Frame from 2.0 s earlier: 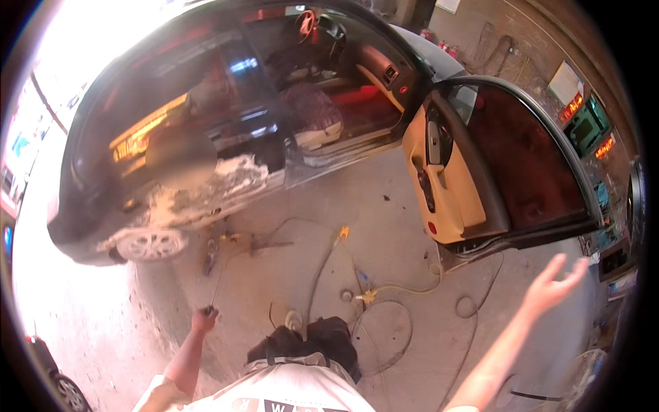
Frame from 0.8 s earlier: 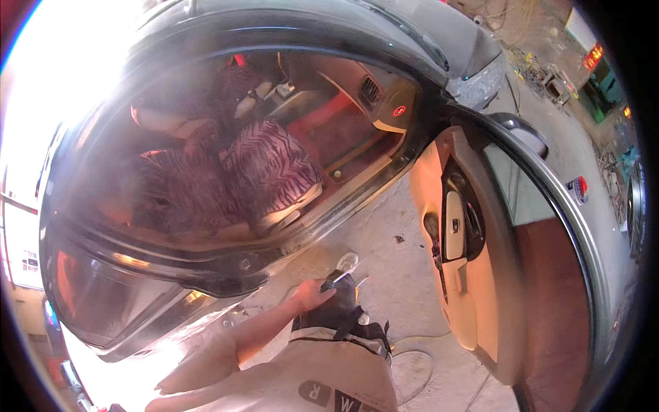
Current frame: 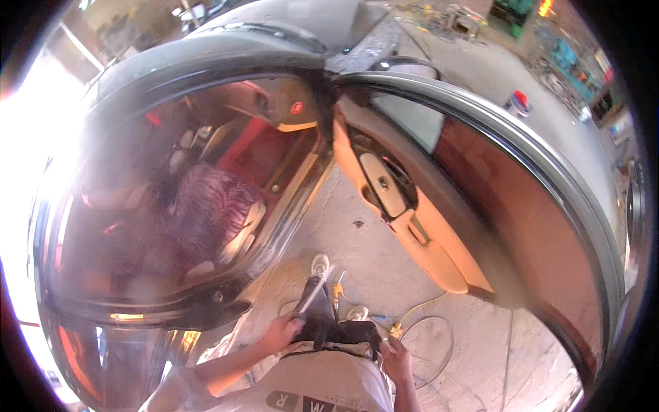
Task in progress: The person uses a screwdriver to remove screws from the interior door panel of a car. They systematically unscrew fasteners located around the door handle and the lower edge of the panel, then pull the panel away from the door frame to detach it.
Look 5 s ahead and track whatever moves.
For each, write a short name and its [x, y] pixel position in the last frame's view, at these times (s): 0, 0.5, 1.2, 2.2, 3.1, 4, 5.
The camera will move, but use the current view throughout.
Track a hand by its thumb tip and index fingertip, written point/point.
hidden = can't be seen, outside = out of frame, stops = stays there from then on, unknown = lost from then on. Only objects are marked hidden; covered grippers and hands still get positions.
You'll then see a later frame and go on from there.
green-handled screwdriver: [310, 299] [410, 347] hidden [389, 359] [361, 355] [352, 292] [375, 242]
left hand: [301, 324]/[298, 324] [295, 322]/[294, 319] [279, 342]/[278, 342] [286, 339]/[295, 335] [295, 343]/[295, 339] [340, 297]/[343, 296] [383, 218]/[386, 218]
right hand: [381, 346]/[387, 338] [399, 355]/[396, 353] [382, 334]/[383, 333] [377, 374]/[374, 372] [356, 365]/[365, 365] [351, 302]/[350, 303] [382, 262]/[382, 251]

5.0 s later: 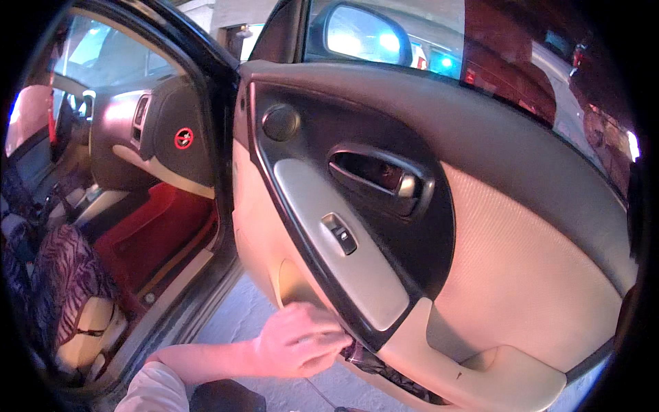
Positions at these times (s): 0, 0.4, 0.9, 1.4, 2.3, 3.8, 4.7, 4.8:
green-handled screwdriver: [324, 397] outside [507, 392] [384, 279] [276, 234] [217, 311] [243, 252] [242, 249]
left hand: [337, 342]/[349, 337] [367, 283]/[372, 271] [342, 209]/[335, 181] [347, 214]/[348, 168] [349, 210]/[344, 174] [353, 199]/[360, 170] [243, 215]/[235, 171] [189, 254]/[174, 195]
right hand: outside/[344, 411] outside unknown

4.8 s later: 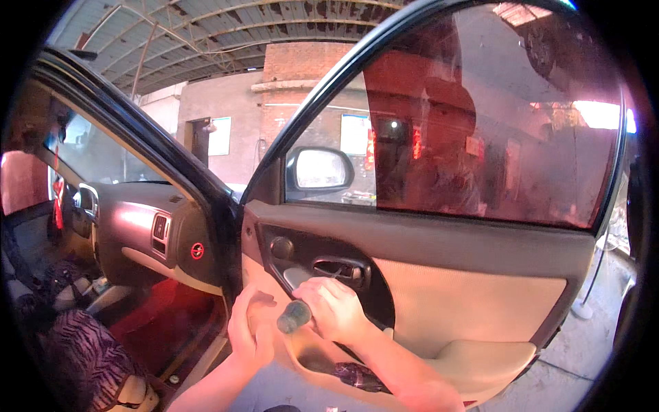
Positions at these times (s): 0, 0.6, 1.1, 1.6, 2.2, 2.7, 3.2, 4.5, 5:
green-handled screwdriver: [298, 313] [304, 301] [293, 299] [294, 301] [302, 306] [299, 307] [300, 307] [301, 311] [302, 314]
left hand: [274, 317]/[260, 293] [302, 324]/[281, 301] [277, 327]/[254, 314] [285, 327]/[259, 316] [288, 342]/[277, 314] [280, 341]/[278, 324] [275, 346]/[267, 319] [281, 352]/[271, 330] [280, 358]/[280, 335]
right hand: [300, 314]/[299, 292] [315, 300]/[316, 283] [313, 300]/[313, 284] [313, 299]/[315, 286] [314, 299]/[318, 289] [312, 299]/[316, 286] [319, 297]/[316, 284] [328, 294]/[321, 280] [330, 294]/[322, 277]

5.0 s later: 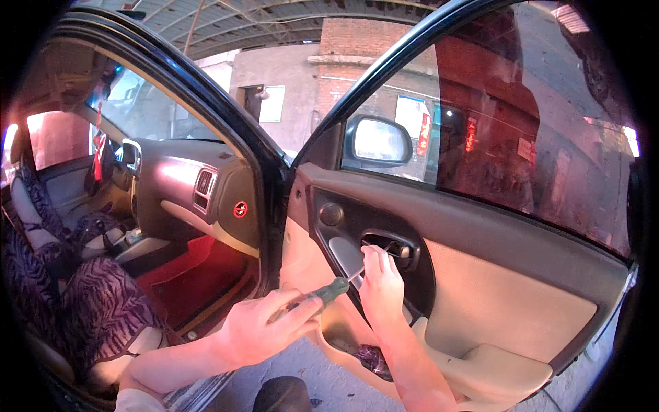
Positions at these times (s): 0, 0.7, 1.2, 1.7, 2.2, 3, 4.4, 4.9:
green-handled screwdriver: [341, 285] [337, 283] [357, 299] [384, 293] [409, 302] [411, 347] [353, 287] [352, 271]
left hand: [309, 329]/[315, 304] [310, 322]/[295, 300] [372, 250]/[378, 241] [385, 249]/[386, 246] [392, 245]/[385, 247] [392, 268]/[394, 254] [374, 263]/[385, 252] [369, 256]/[372, 250]
right hand: [371, 269]/[367, 250] [370, 268]/[366, 251] [374, 267]/[378, 255] [382, 263]/[386, 250] [394, 262]/[396, 255] [416, 289]/[417, 278] [391, 267]/[398, 245] [382, 266]/[395, 260]

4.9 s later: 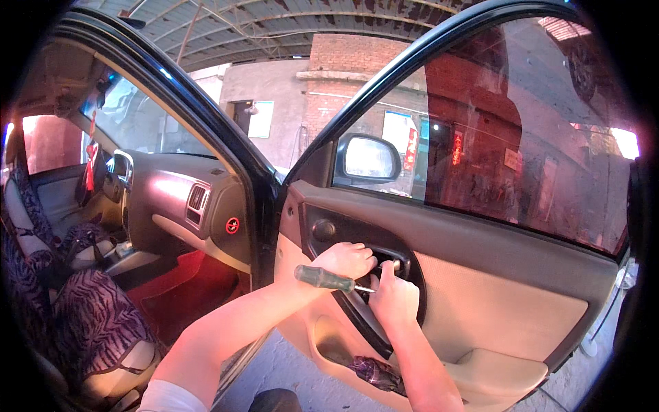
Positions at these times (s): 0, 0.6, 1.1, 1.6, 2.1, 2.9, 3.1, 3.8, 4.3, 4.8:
green-handled screwdriver: [345, 284] [340, 286] [378, 295] [395, 302] [349, 300] [343, 289] [340, 292] [360, 295] [362, 285] [362, 288]
black interior door handle assembly: [390, 262] [390, 262] [390, 262] [390, 262] [390, 262] [383, 261] [379, 261] stops
left hand: [361, 270]/[364, 264] [309, 238]/[307, 235] [173, 315]/[171, 315] [197, 335]/[192, 329] [332, 266]/[333, 256] [357, 254]/[351, 247] [354, 255]/[349, 247] [346, 268]/[350, 252] [356, 281]/[363, 256] [360, 277]/[358, 258]
right hand: [374, 279]/[387, 272] [378, 276]/[391, 267] [401, 276]/[408, 259] [409, 284]/[419, 269] [379, 286]/[384, 263] [375, 290]/[380, 267] [375, 288]/[379, 267] [393, 280]/[404, 265] [395, 279]/[407, 273] [393, 280]/[406, 275]

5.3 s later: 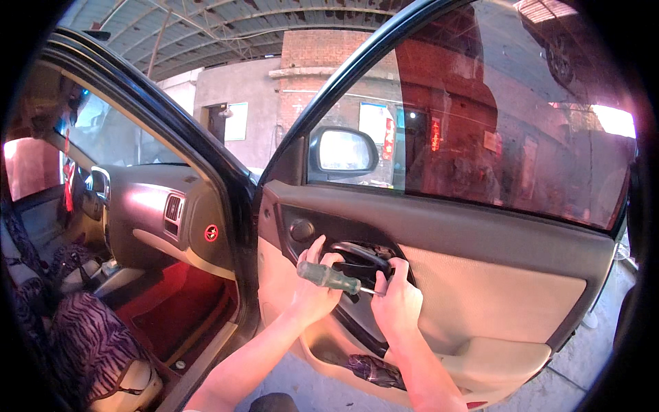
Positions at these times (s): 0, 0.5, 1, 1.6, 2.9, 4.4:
green-handled screwdriver: [348, 283] [348, 284] [346, 291] [329, 292] [315, 328] [224, 304]
black interior door handle assembly: [360, 261] [359, 264] [356, 266] [339, 260] [181, 347] hidden
left hand: [339, 279]/[339, 259] [339, 279]/[341, 259] [334, 277]/[339, 260] [323, 265]/[324, 255] [188, 351]/[179, 343] [204, 323]/[201, 313]
right hand: [380, 275]/[393, 263] [383, 275]/[395, 260] [377, 280]/[388, 264] [354, 282]/[369, 262] [338, 312]/[335, 278] [271, 328]/[261, 314]

